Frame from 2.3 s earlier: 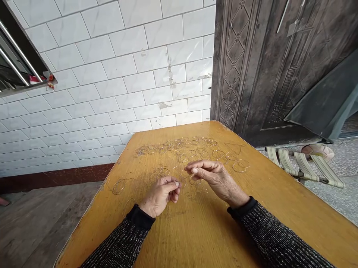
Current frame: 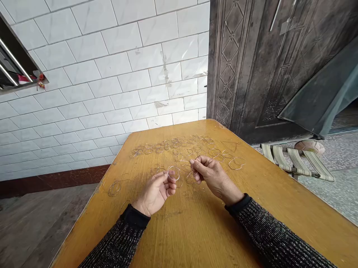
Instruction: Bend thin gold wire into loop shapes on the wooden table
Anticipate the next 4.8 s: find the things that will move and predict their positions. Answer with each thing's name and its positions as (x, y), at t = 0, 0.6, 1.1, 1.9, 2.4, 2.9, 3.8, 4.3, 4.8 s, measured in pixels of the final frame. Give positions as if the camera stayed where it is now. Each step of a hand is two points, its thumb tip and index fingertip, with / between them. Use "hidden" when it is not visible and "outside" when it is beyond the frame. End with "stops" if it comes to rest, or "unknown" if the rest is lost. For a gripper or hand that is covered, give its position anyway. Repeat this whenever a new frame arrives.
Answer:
thin gold wire bent into loops: (176, 172) (177, 177) (176, 177) (176, 178) (177, 182) (177, 180) (179, 180) stops
left hand: (170, 174)/(174, 175) (174, 175)/(173, 174) (174, 178)/(174, 178) (174, 178)/(172, 183) (176, 179)/(174, 185) (177, 179)/(173, 186) (172, 173)/(173, 181) (173, 176)/(172, 184) (174, 178)/(174, 185)
right hand: (190, 159)/(196, 170) (179, 171)/(183, 175) (182, 178)/(179, 182) (182, 175)/(180, 178) (175, 182)/(177, 180) (175, 179)/(177, 183) (177, 176)/(185, 184) (176, 178)/(184, 186) (176, 180)/(183, 185)

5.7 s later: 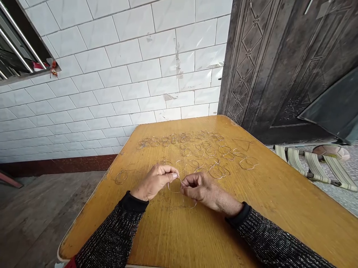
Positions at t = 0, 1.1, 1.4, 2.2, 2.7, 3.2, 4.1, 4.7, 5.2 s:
thin gold wire bent into loops: (181, 188) (186, 173) (186, 174) (179, 187) (183, 182) (187, 167) stops
left hand: (178, 176)/(179, 180) (180, 169)/(182, 175) (187, 174)/(186, 178) (180, 168)/(174, 178) (171, 160)/(179, 173) (194, 184)/(194, 188) (183, 173)/(184, 177) (181, 170)/(183, 169) (182, 170)/(183, 170)
right hand: (183, 193)/(186, 195) (186, 172)/(192, 179) (184, 172)/(190, 180) (177, 187)/(186, 192) (180, 177)/(189, 185) (186, 169)/(194, 180) (187, 167)/(189, 175) stops

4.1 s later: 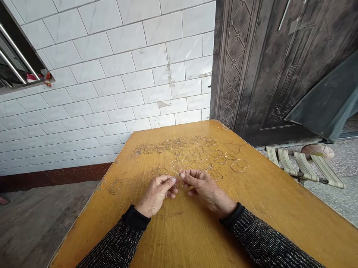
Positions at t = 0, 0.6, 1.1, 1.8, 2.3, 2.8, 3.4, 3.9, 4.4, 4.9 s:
thin gold wire bent into loops: (179, 173) (179, 178) (179, 175) (186, 175) (192, 175) (192, 173) (189, 177) (184, 179) (181, 179) (180, 176)
short curved gold wire: hidden hidden hidden (155, 169) (176, 180) (176, 180) (127, 207) (139, 203) (174, 185) (169, 184)
left hand: (177, 180)/(179, 184) (175, 176)/(177, 175) (176, 177)/(178, 176) (154, 168)/(154, 165) (175, 178)/(174, 176) (174, 179)/(174, 176) (125, 204)/(125, 204) (136, 196)/(137, 202) (174, 182)/(173, 187) (167, 181)/(166, 185)
right hand: (180, 173)/(183, 182) (180, 175)/(185, 181) (180, 176)/(185, 182) (187, 168)/(188, 177) (191, 163)/(190, 173) (191, 163)/(190, 172) (188, 168)/(189, 177) (185, 171)/(187, 182) (183, 177)/(181, 184) (183, 178)/(182, 183)

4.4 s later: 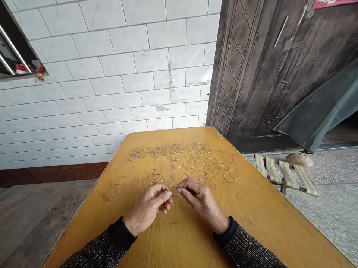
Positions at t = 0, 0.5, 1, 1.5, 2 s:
thin gold wire bent into loops: (178, 189) (176, 185) (184, 189) (192, 180) (185, 185)
short curved gold wire: (171, 195) (166, 193) (179, 201) (184, 183) (175, 182)
left hand: (171, 192)/(169, 197) (164, 191)/(163, 194) (171, 186)/(174, 191) (179, 176)/(178, 178) (172, 178)/(171, 178)
right hand: (180, 188)/(178, 195) (180, 188)/(179, 193) (184, 194)/(184, 194) (192, 169)/(195, 174) (188, 176)/(188, 180)

